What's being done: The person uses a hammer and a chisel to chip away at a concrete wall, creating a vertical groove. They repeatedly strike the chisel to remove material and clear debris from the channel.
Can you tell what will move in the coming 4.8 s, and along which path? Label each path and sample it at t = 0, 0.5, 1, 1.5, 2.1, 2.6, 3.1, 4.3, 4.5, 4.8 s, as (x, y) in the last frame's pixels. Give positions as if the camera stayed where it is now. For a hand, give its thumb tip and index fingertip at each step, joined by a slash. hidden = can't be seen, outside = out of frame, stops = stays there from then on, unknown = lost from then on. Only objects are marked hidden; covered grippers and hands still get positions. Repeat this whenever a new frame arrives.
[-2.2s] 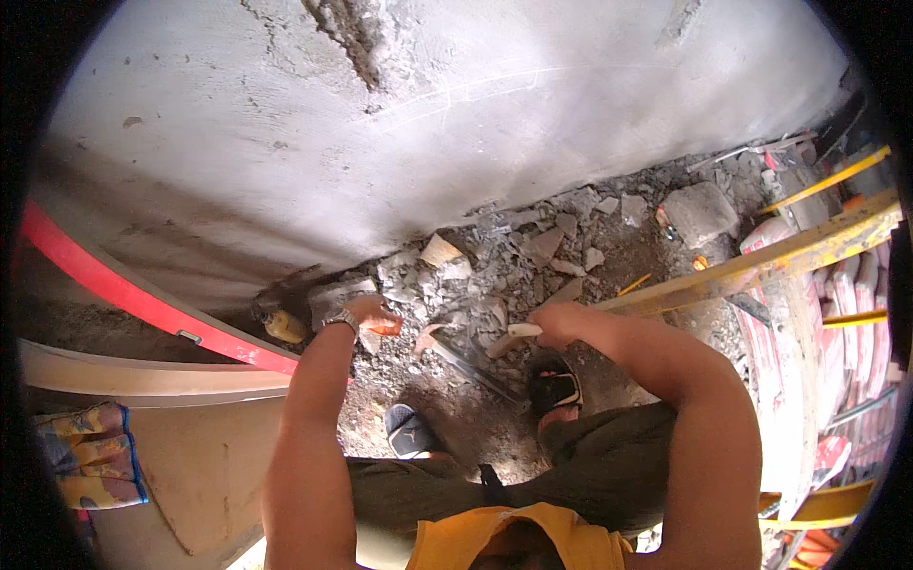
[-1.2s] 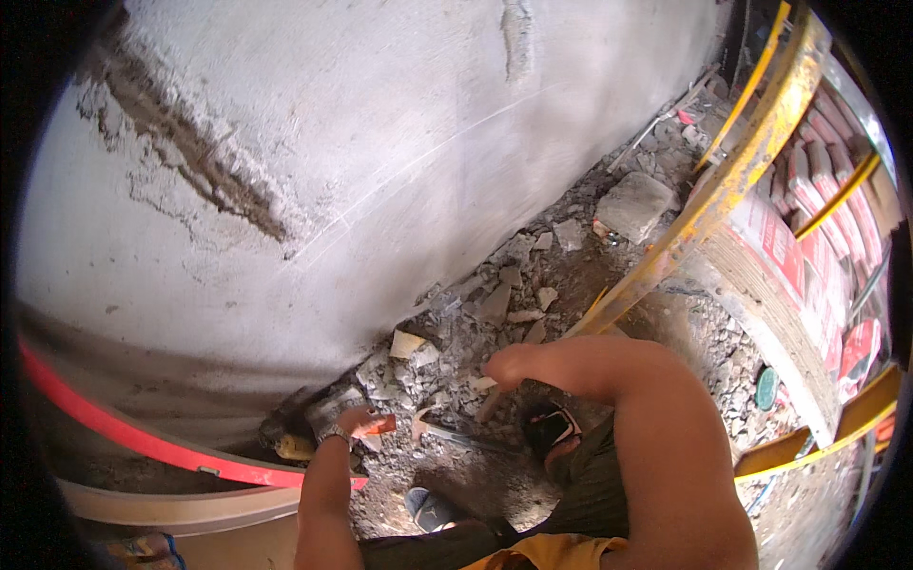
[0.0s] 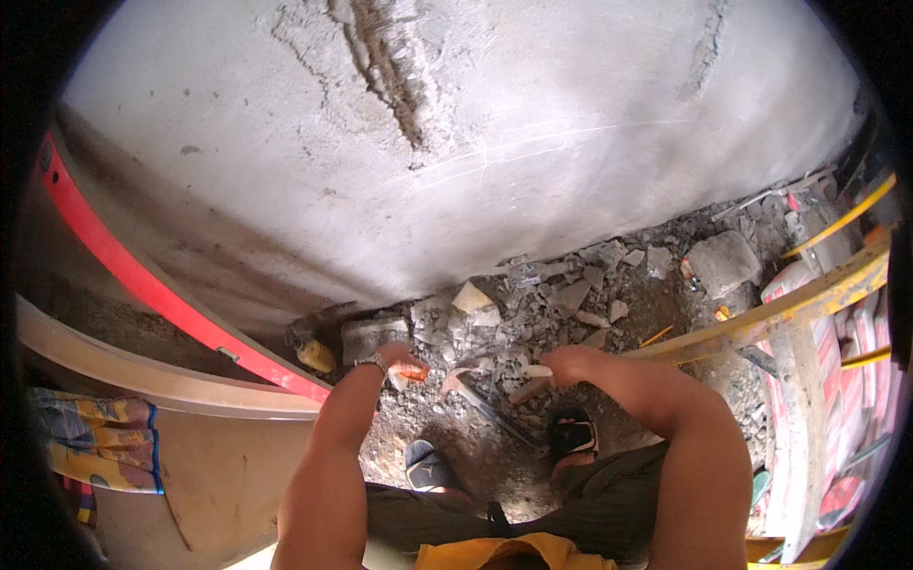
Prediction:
orange electrical box: (412, 373) (418, 370) (418, 364) (403, 348) (386, 347) (374, 347) stops
white-handled chisel: (541, 370) (544, 373) (557, 375) (546, 376) (536, 371) (468, 315) (429, 261) (431, 188) stops
claw hammer: (479, 403) (479, 403) (479, 403) (479, 403) (479, 403) (479, 403) (475, 400) (519, 307) (488, 245) (506, 265)
left hand: (426, 371)/(408, 356) (431, 368)/(414, 358) (427, 364)/(414, 357) (399, 355)/(394, 334) (384, 350)/(379, 323) (472, 347)/(463, 341) (411, 296)/(404, 279) (406, 217)/(397, 215) stops
right hand: (554, 383)/(548, 368) (559, 384)/(552, 371) (573, 389)/(568, 372) (562, 386)/(557, 373) (548, 383)/(547, 369) (470, 317)/(474, 323) (485, 419)/(492, 398) (503, 287)/(500, 295) (482, 240)/(486, 255) (469, 248)/(473, 257)

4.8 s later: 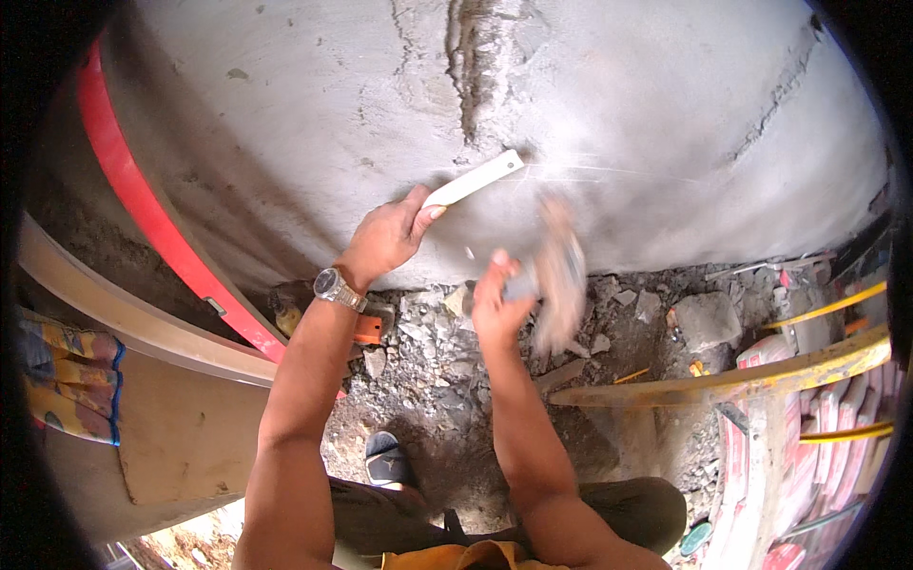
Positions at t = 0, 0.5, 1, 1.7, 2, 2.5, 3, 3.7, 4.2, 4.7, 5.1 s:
white-handled chisel: (465, 185) (459, 185) (454, 184) (439, 177) (462, 185) (465, 176) (478, 172) (481, 173) (469, 169) (486, 168) (503, 151)
claw hammer: (528, 282) (543, 256) (523, 243) (538, 280) (548, 265) (517, 210) (586, 244) (573, 266) (519, 228) (528, 250) (522, 221)
left hand: (438, 211)/(421, 210) (433, 210)/(416, 206) (430, 206)/(413, 205) (431, 205)/(413, 212) (439, 213)/(423, 205) (455, 212)/(431, 218) (468, 207)/(441, 213) (474, 209)/(448, 214) (458, 205)/(429, 213) (488, 206)/(490, 227) (512, 185)/(502, 203)
right hand: (486, 255)/(485, 264) (498, 249)/(489, 261) (478, 239)/(476, 262) (495, 279)/(494, 303) (557, 279)/(510, 288) (526, 226)/(487, 256) (579, 257)/(519, 258) (596, 276)/(534, 264) (558, 218)/(516, 257) (575, 259)/(538, 275) (596, 228)/(565, 231)

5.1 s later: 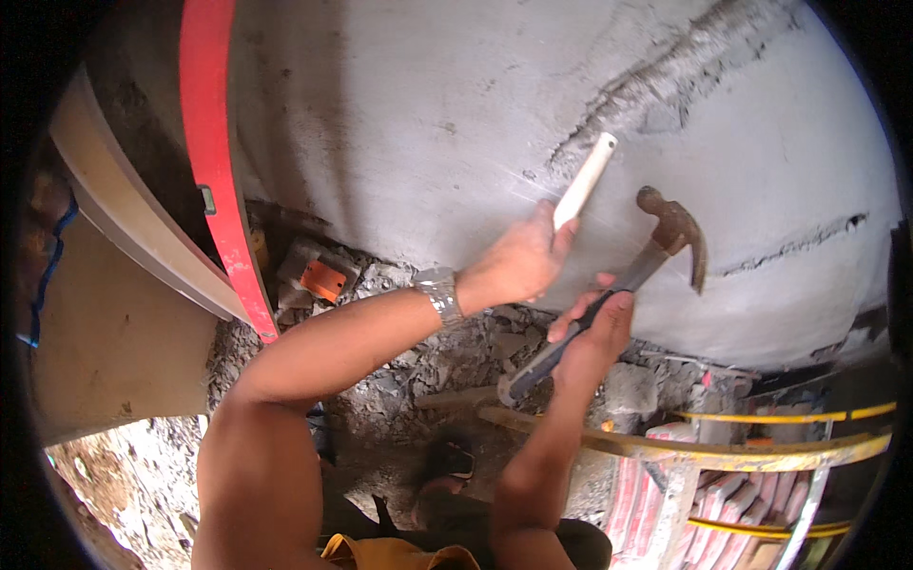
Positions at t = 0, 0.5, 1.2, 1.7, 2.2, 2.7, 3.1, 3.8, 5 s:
white-handled chisel: (579, 188) (577, 184) (568, 181) (574, 190) (575, 191) (564, 187) (568, 189) (554, 190) (582, 193)
claw hammer: (629, 278) (642, 197) (649, 183) (636, 200) (697, 211) (645, 188) (666, 206) (712, 238) (676, 214)
left hand: (576, 222)/(550, 229) (581, 222)/(557, 235) (573, 220)/(552, 235) (580, 223)/(557, 240) (580, 225)/(557, 242) (568, 219)/(549, 235) (570, 227)/(548, 237) (548, 232)/(524, 234) (577, 234)/(551, 233)
right hand: (633, 293)/(598, 280) (638, 212)/(621, 239) (652, 195)/(628, 233) (627, 204)/(616, 240) (687, 220)/(650, 240) (645, 193)/(620, 235) (666, 219)/(632, 254) (702, 256)/(647, 256) (674, 231)/(635, 262)

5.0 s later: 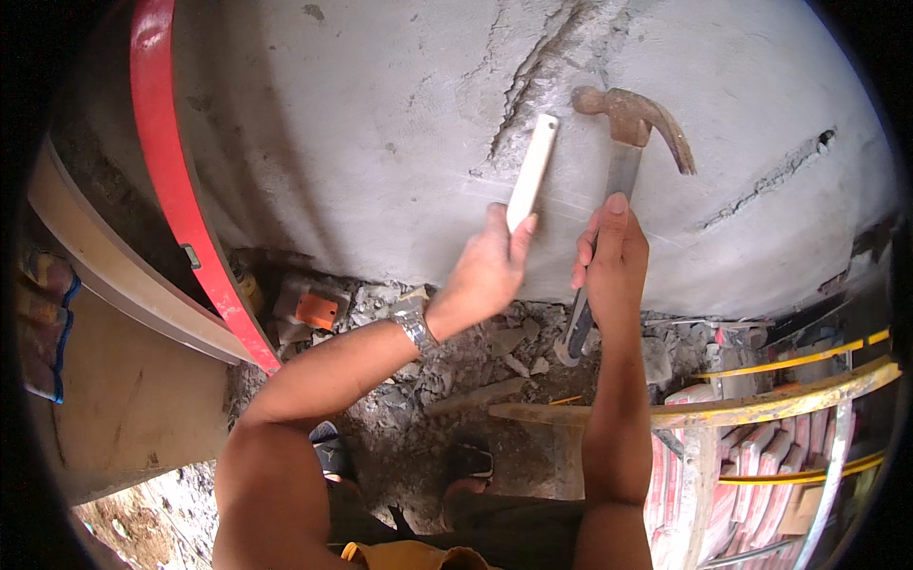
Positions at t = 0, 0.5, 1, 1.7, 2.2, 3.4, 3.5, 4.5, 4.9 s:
white-handled chisel: (529, 180) (501, 172) (516, 169) (526, 168) (513, 170) (530, 171) (530, 171) (518, 200) (478, 217)
claw hammer: (621, 178) (566, 187) (639, 156) (616, 171) (596, 174) (660, 175) (628, 171) (643, 179) (561, 297)
left hand: (531, 220)/(509, 225) (503, 211)/(485, 217) (521, 210)/(501, 214) (541, 210)/(521, 222) (529, 209)/(510, 220) (523, 202)/(520, 227) (524, 201)/(521, 228) (500, 244)/(486, 248) (456, 241)/(448, 238)
right hand: (620, 195)/(591, 234) (569, 201)/(559, 237) (615, 181)/(587, 209) (602, 185)/(589, 218) (601, 186)/(582, 229) (623, 196)/(618, 206) (604, 195)/(609, 207) (624, 194)/(609, 220) (542, 303)/(528, 301)

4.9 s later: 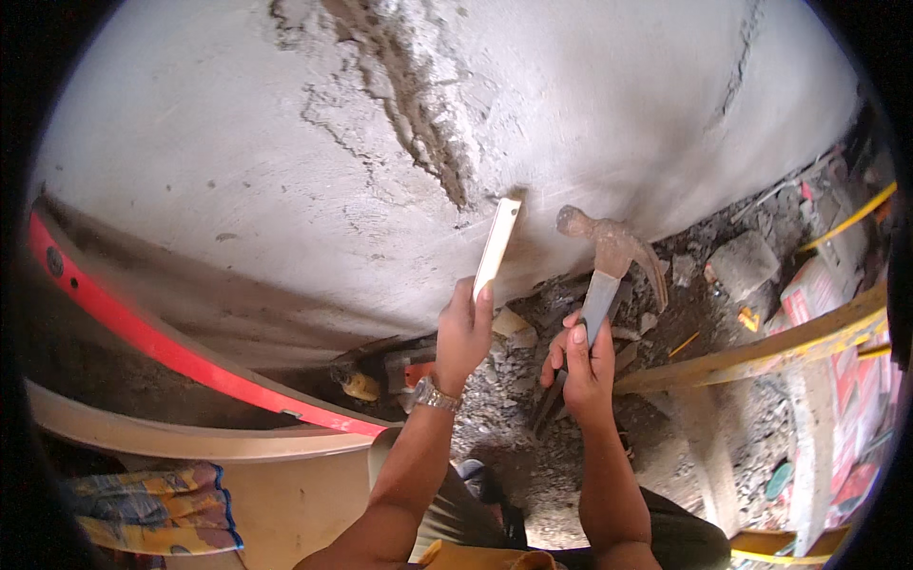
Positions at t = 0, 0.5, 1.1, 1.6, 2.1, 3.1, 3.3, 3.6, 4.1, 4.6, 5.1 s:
white-handled chisel: (494, 254) (480, 249) (486, 246) (481, 247) (464, 239) (482, 245) (473, 247) (474, 244) (498, 254) (505, 235) (510, 232)
claw hammer: (596, 305) (594, 318) (585, 317) (585, 321) (515, 280) (596, 330) (530, 281) (536, 281) (568, 300) (575, 331) (595, 320)
left hand: (485, 290)/(480, 286) (473, 282)/(468, 281) (475, 281)/(467, 276) (472, 281)/(466, 282) (457, 277)/(452, 285) (478, 277)/(471, 284) (475, 277)/(468, 284) (475, 276)/(468, 281) (488, 290)/(475, 286) (489, 270)/(495, 281) (499, 263)/(499, 262)
right hand: (578, 324)/(568, 322) (573, 325)/(555, 331) (559, 322)/(547, 320) (543, 317)/(534, 316) (501, 296)/(507, 289) (545, 307)/(532, 315) (513, 292)/(508, 295) (516, 293)/(508, 296) (535, 306)/(526, 323) (542, 327)/(545, 336) (543, 290)/(548, 292)

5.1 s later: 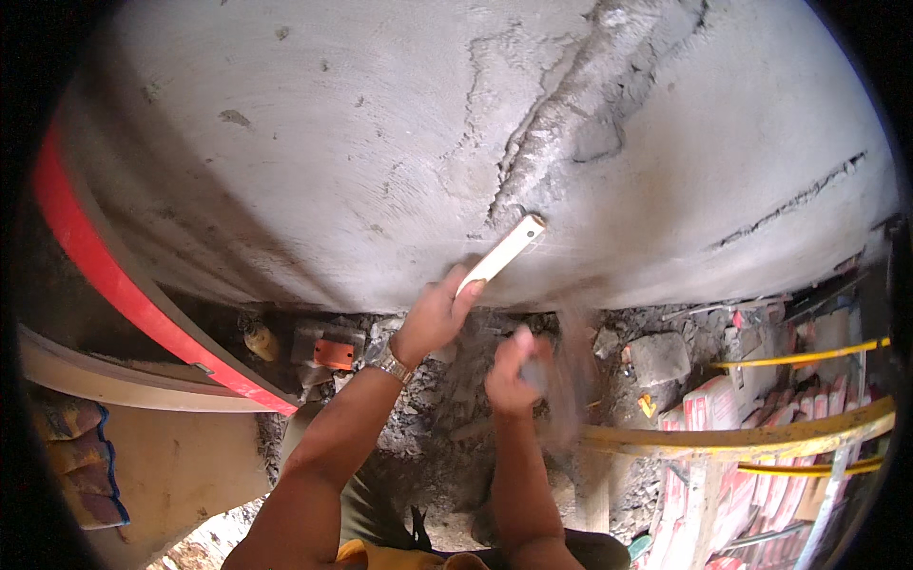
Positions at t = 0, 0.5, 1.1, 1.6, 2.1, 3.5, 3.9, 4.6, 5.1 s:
white-handled chisel: (498, 258) (483, 254) (488, 251) (496, 259) (508, 254) (442, 261) (452, 239) (471, 233) (508, 246)
claw hammer: (549, 370) (523, 333) (543, 336) (551, 336) (570, 377) (514, 289) (500, 296) (523, 339) (599, 313)
left hand: (477, 284)/(471, 281) (468, 281)/(456, 277) (472, 283)/(454, 281) (477, 291)/(465, 297) (482, 282)/(486, 294) (441, 261)/(444, 272) (449, 269)/(443, 283) (458, 268)/(463, 286) (496, 276)/(487, 277)
right hand: (512, 327)/(511, 329) (500, 316)/(508, 306) (514, 316)/(512, 319) (532, 333)/(516, 345) (523, 358)/(532, 343) (497, 312)/(520, 320) (486, 323)/(507, 334) (498, 358)/(506, 344) (561, 320)/(545, 335)

